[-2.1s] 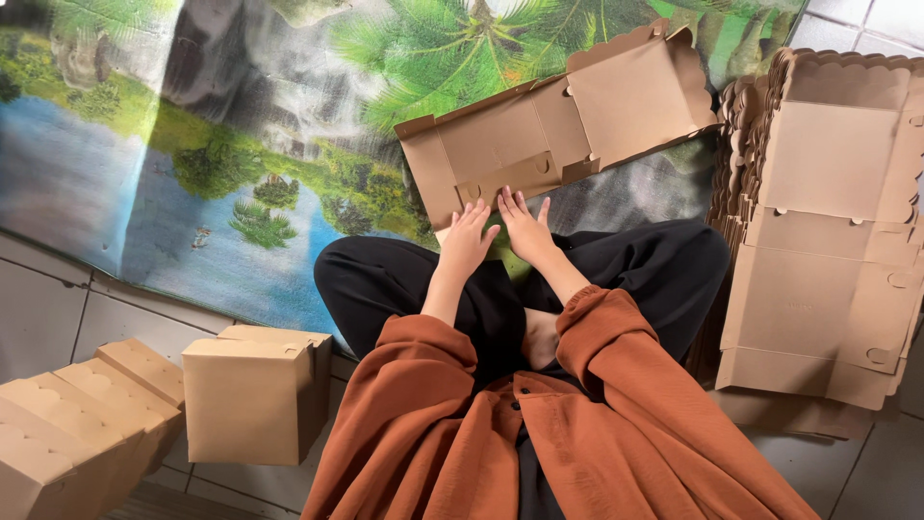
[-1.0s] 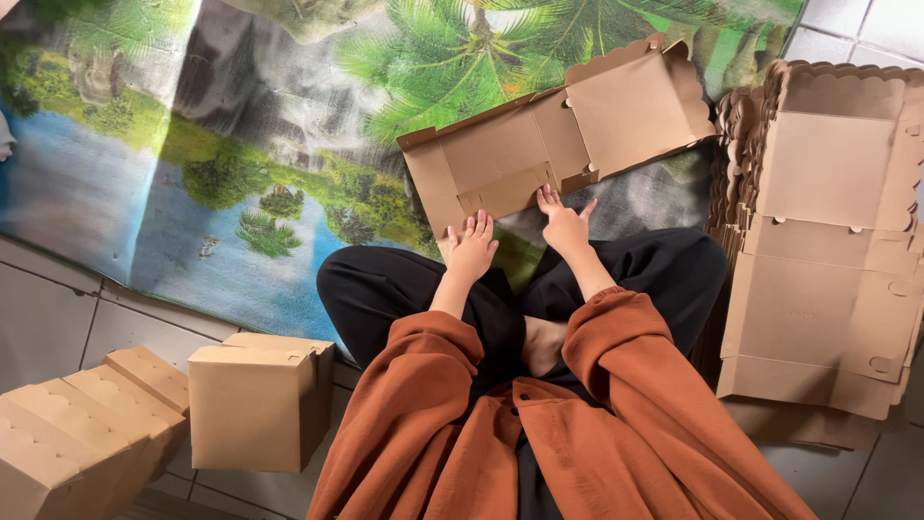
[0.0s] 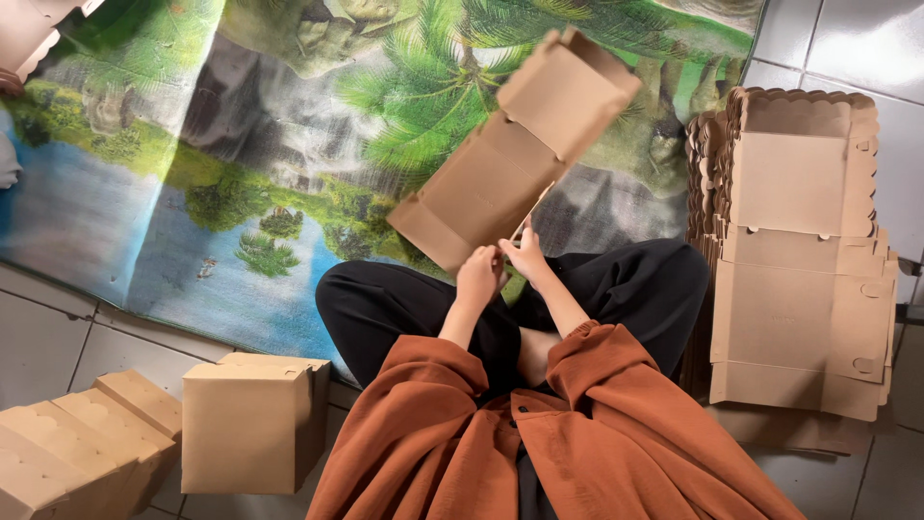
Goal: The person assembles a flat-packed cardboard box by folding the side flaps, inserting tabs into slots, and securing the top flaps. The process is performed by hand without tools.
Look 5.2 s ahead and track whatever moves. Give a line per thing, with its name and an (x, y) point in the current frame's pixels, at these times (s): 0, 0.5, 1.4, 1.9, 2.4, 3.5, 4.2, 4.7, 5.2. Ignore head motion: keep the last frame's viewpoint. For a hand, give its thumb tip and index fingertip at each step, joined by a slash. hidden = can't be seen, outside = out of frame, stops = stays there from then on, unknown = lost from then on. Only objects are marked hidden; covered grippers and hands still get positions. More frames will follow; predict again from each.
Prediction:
left hand: (505, 268)/(500, 259) (473, 246)/(445, 233) (481, 242)/(477, 239) (479, 245)/(475, 241) (485, 248)/(487, 245) (498, 249)/(489, 246) (495, 245)/(491, 245) (489, 244)/(485, 242) (489, 248)/(482, 246)
right hand: (499, 242)/(530, 215) (578, 204)/(589, 173) (488, 277)/(487, 268) (504, 248)/(507, 249) (491, 245)/(491, 231) (496, 248)/(497, 240) (498, 241)/(493, 236) (492, 246)/(487, 232) (491, 249)/(485, 235)

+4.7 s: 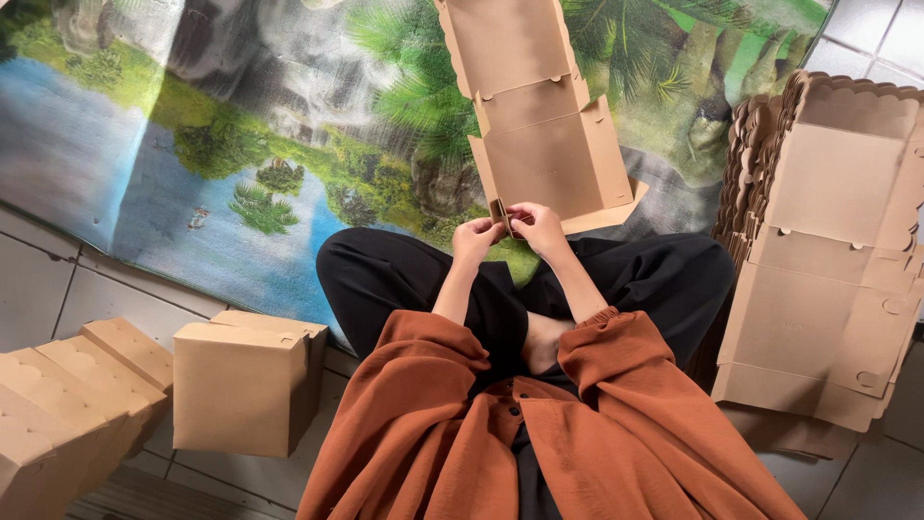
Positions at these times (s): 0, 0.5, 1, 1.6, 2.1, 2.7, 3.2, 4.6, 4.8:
left hand: (506, 225)/(501, 221) (506, 229)/(498, 225) (505, 228)/(500, 225) (515, 231)/(497, 223) (459, 229)/(459, 216) (475, 209)/(450, 194) (560, 255)/(551, 253) (543, 219)/(539, 216) (543, 219)/(540, 217)
right hand: (508, 226)/(504, 210) (507, 229)/(502, 213) (509, 229)/(503, 217) (546, 209)/(536, 198) (608, 205)/(606, 195) (574, 231)/(588, 231) (561, 232)/(572, 233) (560, 216)/(576, 205) (558, 216)/(571, 205)

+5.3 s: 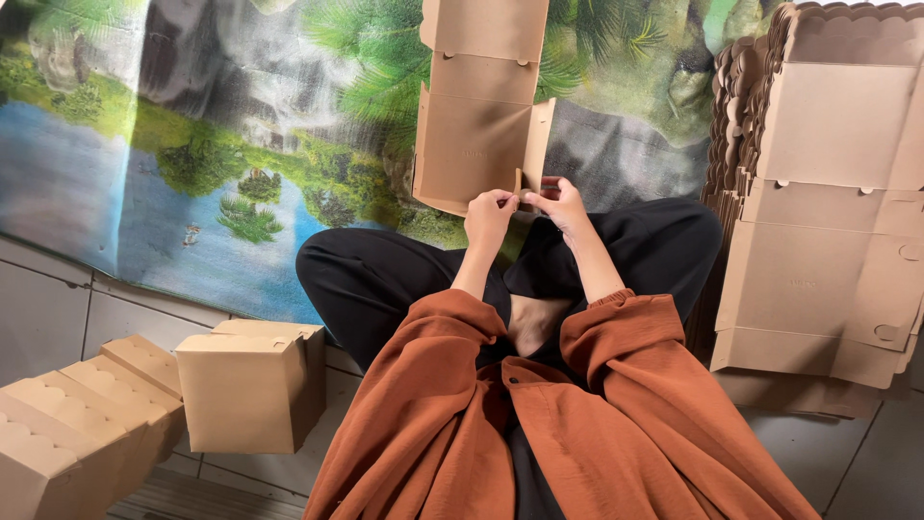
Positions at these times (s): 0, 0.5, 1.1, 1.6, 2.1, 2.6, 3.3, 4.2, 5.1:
brown cardboard box with scalloped lid: (484, 90) (485, 90) (488, 90) (487, 93) (486, 92) (485, 105) (477, 110) stops
left hand: (515, 199)/(513, 199) (520, 206)/(516, 203) (526, 206)/(522, 203) (519, 202)/(518, 187) (526, 204)/(524, 194) (529, 206)/(527, 203) (519, 211)/(519, 202) (433, 215)/(416, 193) (437, 222)/(434, 196)
right hand: (524, 196)/(540, 181) (520, 198)/(537, 183) (527, 197)/(538, 187) (529, 194)/(538, 192) (529, 195)/(534, 194) (529, 194)/(543, 206) (519, 214)/(544, 215) (534, 215)/(541, 226) (544, 208)/(553, 200)

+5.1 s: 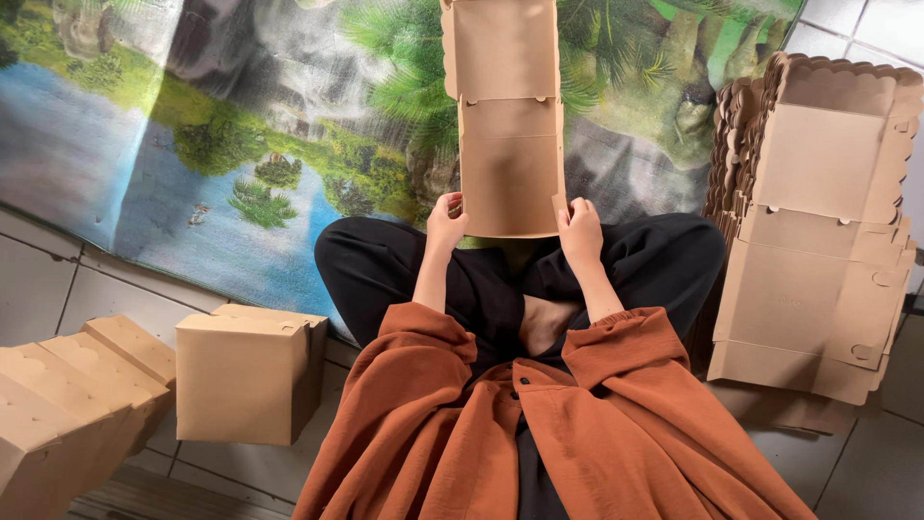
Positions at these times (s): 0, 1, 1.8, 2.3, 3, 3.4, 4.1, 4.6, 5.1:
left hand: (464, 218)/(462, 194) (466, 219)/(466, 196) (469, 223)/(467, 202) (469, 224)/(466, 203) (457, 193)/(452, 188) (472, 156)/(466, 160) (448, 160)/(456, 167) (455, 148)/(464, 153) (458, 143)/(461, 160)
right hand: (564, 214)/(572, 208) (569, 216)/(572, 191) (572, 216)/(572, 193) (572, 217)/(572, 193) (581, 221)/(568, 184) (569, 175)/(552, 144) (476, 112)/(474, 102) (474, 146)/(474, 144) (475, 155)/(477, 151)

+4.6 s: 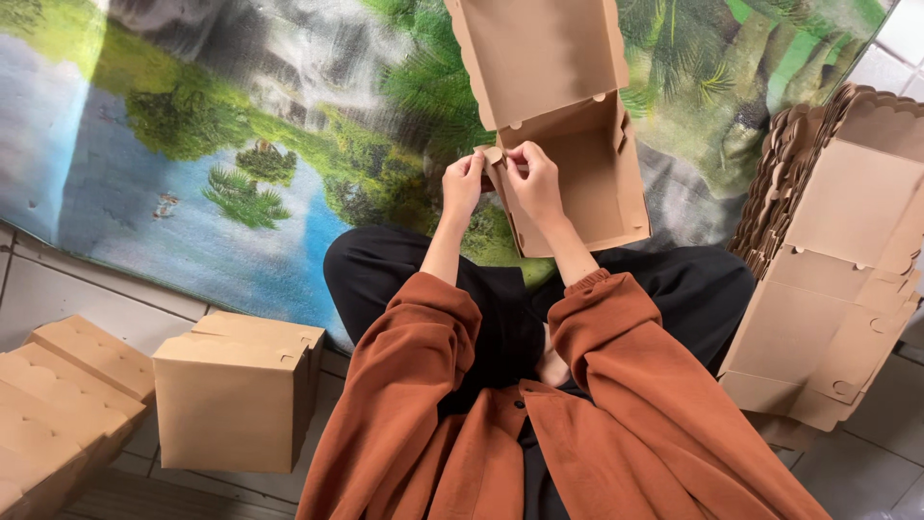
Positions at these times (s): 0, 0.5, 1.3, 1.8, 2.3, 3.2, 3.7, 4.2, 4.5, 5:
brown cardboard box with scalloped lid: (557, 123) (559, 122) (560, 117) (556, 119) (552, 120) (552, 118) (564, 128) (581, 122) (579, 125) (586, 118)
left hand: (486, 155)/(493, 160) (494, 156)/(494, 175) (493, 159)/(489, 170) (500, 163)/(492, 176) (489, 157)/(488, 159) (502, 157)/(494, 152) (506, 159)/(497, 143) (656, 148)/(634, 132) (631, 148)/(632, 142) (623, 163)/(625, 159)
right hand: (510, 161)/(511, 158) (510, 171)/(513, 167) (510, 164)/(512, 160) (503, 158)/(506, 155) (504, 152)/(503, 153) (698, 162)/(696, 151) (633, 160)/(629, 170) (638, 163)/(630, 165) (642, 157)/(633, 168) (643, 155)/(633, 165)

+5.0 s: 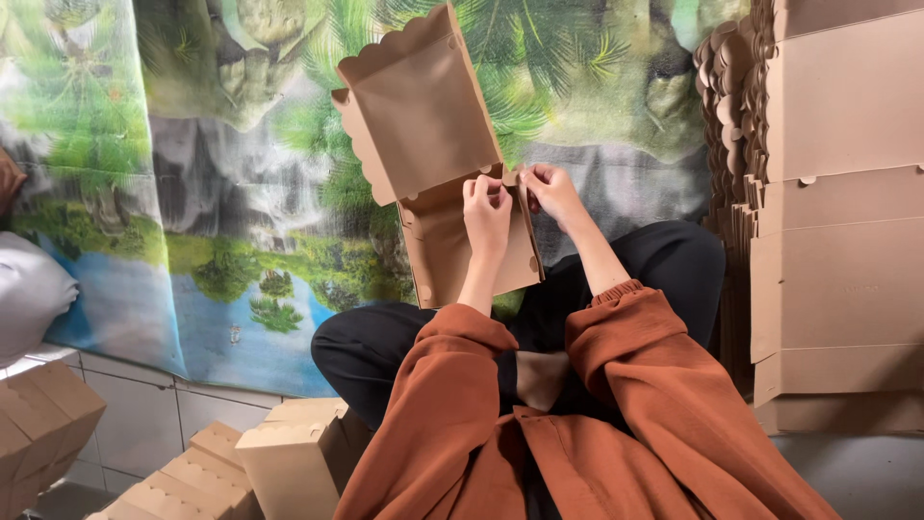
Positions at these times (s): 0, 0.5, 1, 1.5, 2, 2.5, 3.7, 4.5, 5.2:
brown cardboard box with scalloped lid: (445, 170) (442, 173) (440, 178) (440, 180) (440, 181) (448, 175) (447, 189) (438, 186) (485, 238)
left hand: (500, 192)/(497, 189) (503, 194)/(501, 188) (496, 194)/(489, 191) (500, 192)/(494, 183) (499, 184)/(504, 187) (507, 178)/(512, 184) (439, 274)/(425, 251) (437, 270)/(426, 246) (436, 283)/(400, 267)
right hand: (522, 174)/(519, 186) (521, 175)/(519, 187) (516, 179)/(515, 191) (514, 176)/(519, 193) (492, 199)/(514, 195) (513, 184)/(521, 193) (510, 189)/(526, 193) (476, 142)/(461, 113) (575, 216)/(585, 175)

